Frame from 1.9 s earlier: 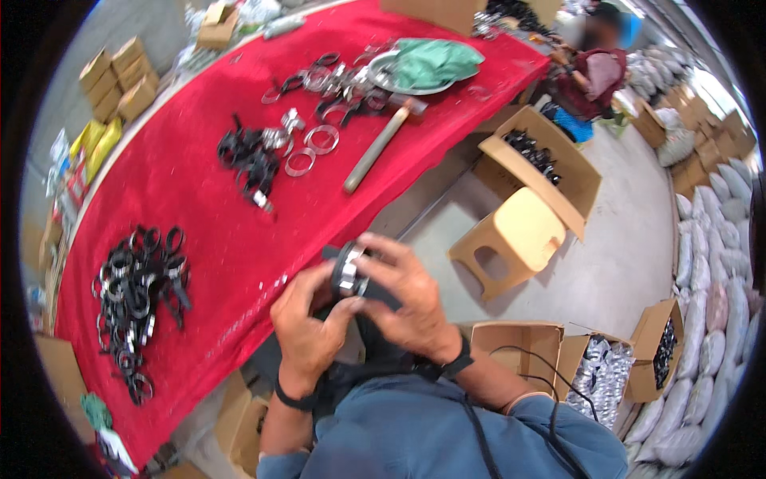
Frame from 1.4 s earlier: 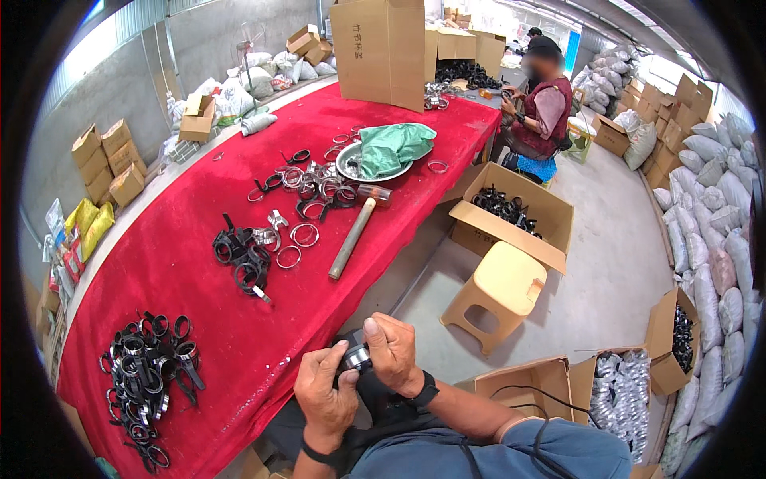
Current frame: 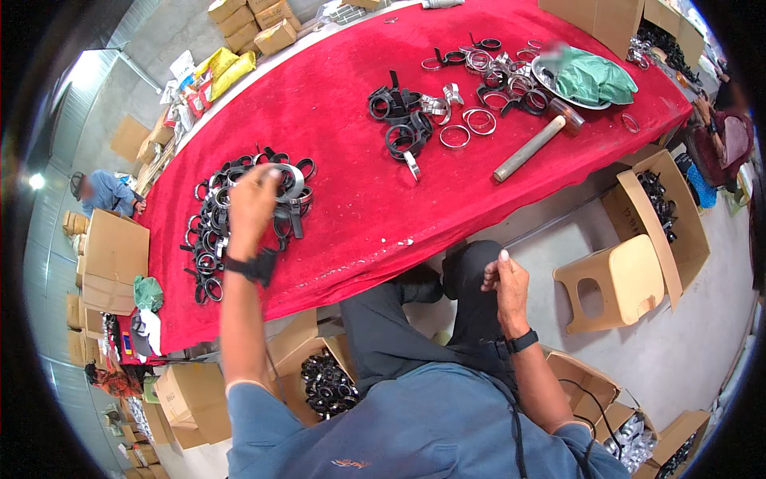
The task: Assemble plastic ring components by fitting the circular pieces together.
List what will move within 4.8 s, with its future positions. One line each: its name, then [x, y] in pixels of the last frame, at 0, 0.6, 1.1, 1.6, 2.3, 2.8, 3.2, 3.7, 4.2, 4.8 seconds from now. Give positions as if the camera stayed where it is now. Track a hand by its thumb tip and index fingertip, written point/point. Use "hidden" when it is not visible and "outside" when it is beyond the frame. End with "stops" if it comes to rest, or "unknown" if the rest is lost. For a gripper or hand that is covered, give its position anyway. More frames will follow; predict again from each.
black plastic ring holder: [284, 183] [249, 190] stops
shiny silver ring: [286, 181] [249, 188] stops
black plastic ring holder: [401, 139] [401, 139] [411, 127] [412, 124] [384, 148] [360, 220] [353, 240] [361, 261] [408, 267] [419, 265]
shiny silver ring: [412, 165] [412, 165] [423, 172] [427, 186] [450, 206] [409, 236] [403, 247] [410, 262] [419, 267] [429, 266]
left hand: [275, 171]/[273, 167] [382, 156]/[375, 122] [418, 129]/[406, 108] [421, 131]/[409, 111] [399, 176]/[367, 131] [391, 237]/[351, 191] [351, 241]/[340, 193] [383, 283]/[360, 204] [408, 291]/[407, 228] [400, 290]/[416, 233]
right hand: [504, 251]/[488, 271] [446, 217]/[456, 207] [418, 194]/[422, 187] [422, 199]/[426, 174] [493, 192]/[455, 159] [443, 232]/[426, 184] [444, 227]/[418, 193] [429, 281]/[430, 208] [423, 293]/[425, 220] [421, 290]/[421, 226]

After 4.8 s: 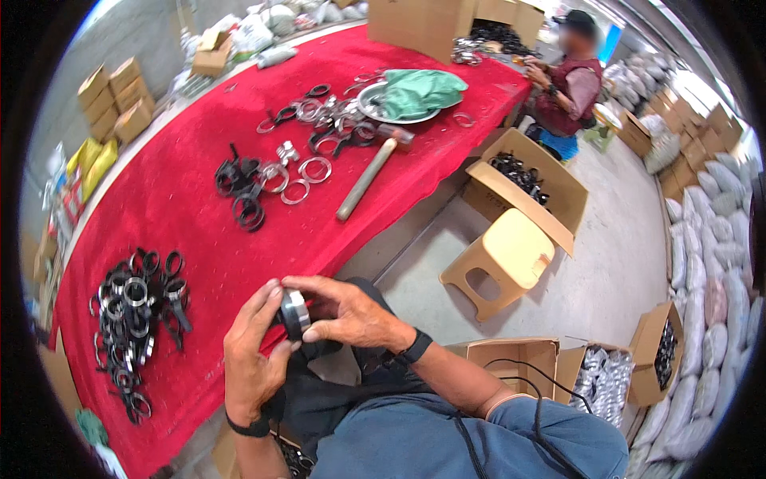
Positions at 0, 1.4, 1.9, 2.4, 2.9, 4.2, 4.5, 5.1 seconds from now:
black plastic ring holder: [291, 315] [328, 315] [338, 314] [364, 307] [279, 298] hidden hidden hidden
shiny silver ring: [299, 313] [334, 313] [343, 312] [369, 306] [283, 296] hidden hidden hidden
shiny silver ring: [294, 192] [294, 192] [294, 192] [294, 192] [294, 192] [296, 194] [315, 207] [336, 324]
left hand: [289, 343]/[280, 288] [341, 324]/[327, 303] [349, 320]/[341, 306] [367, 326]/[355, 307] [284, 319]/[269, 297] [298, 208]/[294, 201] [309, 224]/[309, 217] [339, 329]/[338, 333]
right hand: [306, 337]/[286, 280] [326, 271]/[341, 291] [335, 265]/[349, 293] [373, 244]/[372, 285] [363, 260]/[351, 281] [345, 291]/[354, 285] [346, 292]/[354, 284] [340, 340]/[330, 304]

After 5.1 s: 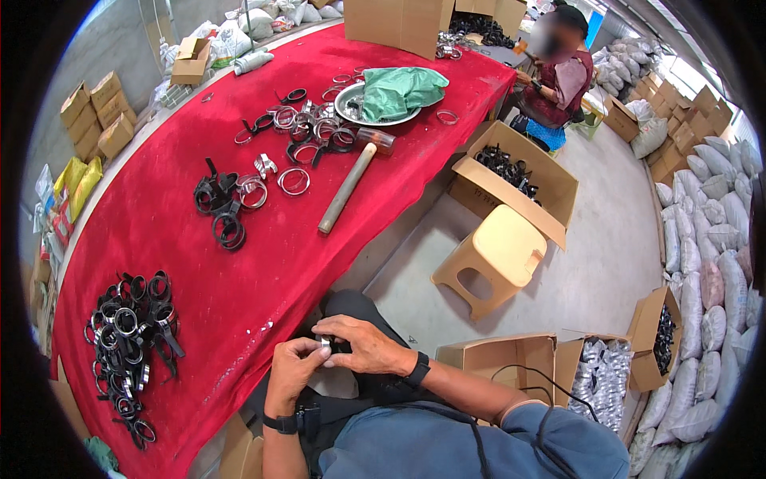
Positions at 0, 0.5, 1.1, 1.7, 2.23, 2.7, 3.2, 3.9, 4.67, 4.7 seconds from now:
black plastic ring holder: [227, 230] [227, 230] [227, 230] [230, 228] [227, 246] [329, 356] [325, 343] [281, 342] [309, 362] [309, 362]
shiny silver ring: [324, 345] [323, 318] [336, 334] [378, 348] [369, 350] [358, 384] [369, 378] [408, 313] [421, 313] [420, 313]
black plastic ring holder: hidden [227, 242] [227, 242] [227, 242] [240, 257] [232, 237] stops
left hand: [328, 350]/[327, 353] [297, 334]/[324, 321] [347, 358]/[345, 346] [225, 223]/[216, 221] [235, 245]/[237, 239] [328, 339]/[337, 339] [302, 367]/[314, 319] [266, 368]/[264, 305] [307, 389]/[295, 323] [307, 390]/[295, 323]
right hand: [330, 360]/[315, 326] [339, 343]/[346, 295] [348, 349]/[334, 311] [386, 353]/[378, 321] [374, 355]/[364, 324] [369, 402]/[344, 365] [394, 378]/[344, 358] [454, 311]/[394, 267] [468, 303]/[408, 268] [468, 303]/[407, 268]

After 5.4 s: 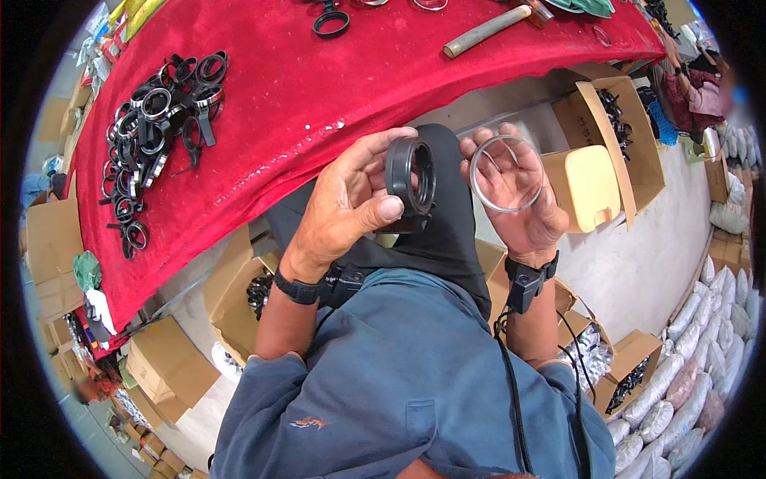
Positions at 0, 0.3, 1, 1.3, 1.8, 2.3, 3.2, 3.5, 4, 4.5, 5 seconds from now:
black plastic ring holder: [410, 176] [424, 194] [431, 189] [431, 183] [416, 184] [425, 168] [422, 197] [426, 197] [433, 184] [446, 180] [455, 180]
shiny silver ring: [506, 174] [505, 191] [452, 188] [450, 183] [425, 188] [425, 172] [425, 195] [428, 195] [436, 184] [449, 182] [458, 182]
left hand: [405, 204]/[408, 131] [427, 238]/[417, 138] [432, 241]/[423, 142] [424, 231]/[426, 140] [402, 227]/[412, 144] [410, 196]/[411, 155] [428, 179]/[405, 185] [424, 173]/[403, 187] [427, 150]/[405, 177] [454, 189]/[431, 169] [447, 209]/[432, 190]
right hand: [547, 194]/[497, 123] [531, 238]/[536, 133] [447, 237]/[461, 162] [443, 236]/[457, 160] [425, 225]/[431, 160] [461, 159]/[460, 144] [454, 136]/[449, 172] [455, 131]/[448, 171] [461, 114]/[450, 156] [485, 118]/[458, 156] [495, 119]/[471, 160]

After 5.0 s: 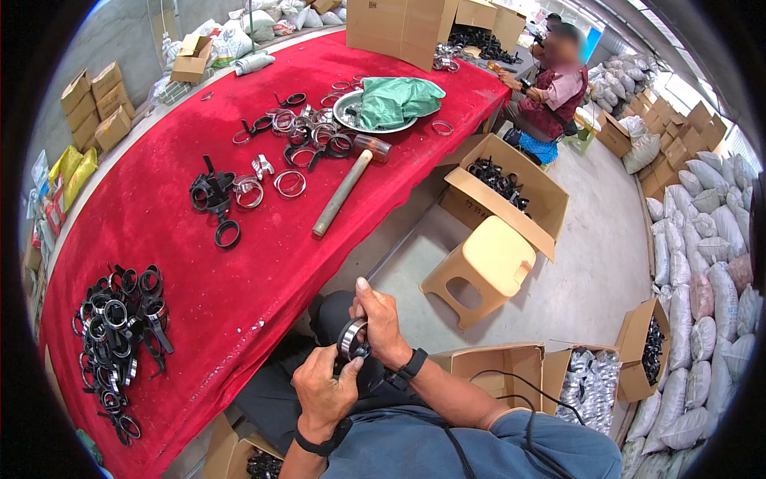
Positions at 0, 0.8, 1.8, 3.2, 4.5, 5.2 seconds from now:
black plastic ring holder: [351, 340] [345, 351] [147, 255] stops
shiny silver ring: [354, 340] [348, 349] [147, 257] stops
black plastic ring holder: [211, 192] [211, 192] [211, 192] [211, 192] [205, 226] [234, 313]
shiny silver ring: [248, 192] [248, 192] [248, 194] [369, 336] [375, 350] [367, 334]
left hand: [359, 360]/[342, 352] [342, 366]/[331, 364] [242, 198]/[229, 196] [246, 265]/[226, 243] [179, 226]/[207, 216] [195, 326]/[227, 287]
right hand: [364, 277]/[362, 316] [344, 293]/[347, 327] [342, 301]/[353, 311] [372, 333]/[358, 315] [392, 341]/[369, 322] [413, 329]/[357, 288]

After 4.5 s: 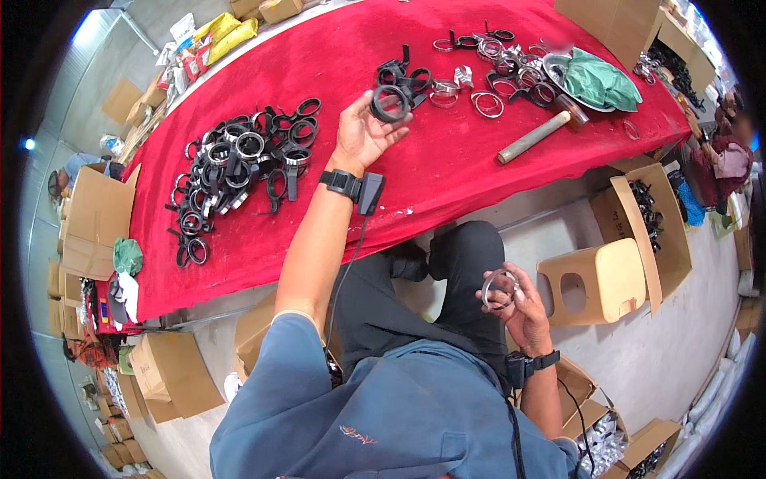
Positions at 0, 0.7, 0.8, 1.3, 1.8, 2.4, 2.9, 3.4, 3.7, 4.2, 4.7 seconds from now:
black plastic ring holder: [389, 104] [395, 187] [402, 204] [429, 233] [435, 242] [435, 257] [434, 257] [440, 258] [445, 260] [453, 260] [461, 263]
shiny silver ring: [500, 291] [523, 267] [524, 268] [511, 268] [502, 256] [535, 270] [504, 258] [501, 255] [500, 257] [490, 264] [467, 265]
left hand: [366, 91]/[397, 95] [358, 178]/[406, 160] [371, 201]/[412, 171] [408, 235]/[436, 198] [416, 228]/[441, 208] [421, 247]/[443, 224] [418, 246]/[440, 218] [426, 249]/[447, 223] [434, 250]/[453, 231] [441, 259]/[457, 232] [456, 276]/[463, 226]
right hand: [521, 291]/[505, 264] [563, 285]/[535, 222] [570, 281]/[534, 221] [556, 271]/[527, 225] [537, 259]/[511, 219] [574, 256]/[529, 222] [530, 276]/[514, 222] [536, 252]/[515, 225] [534, 246]/[502, 236] [491, 287]/[501, 237] [467, 293]/[473, 253]

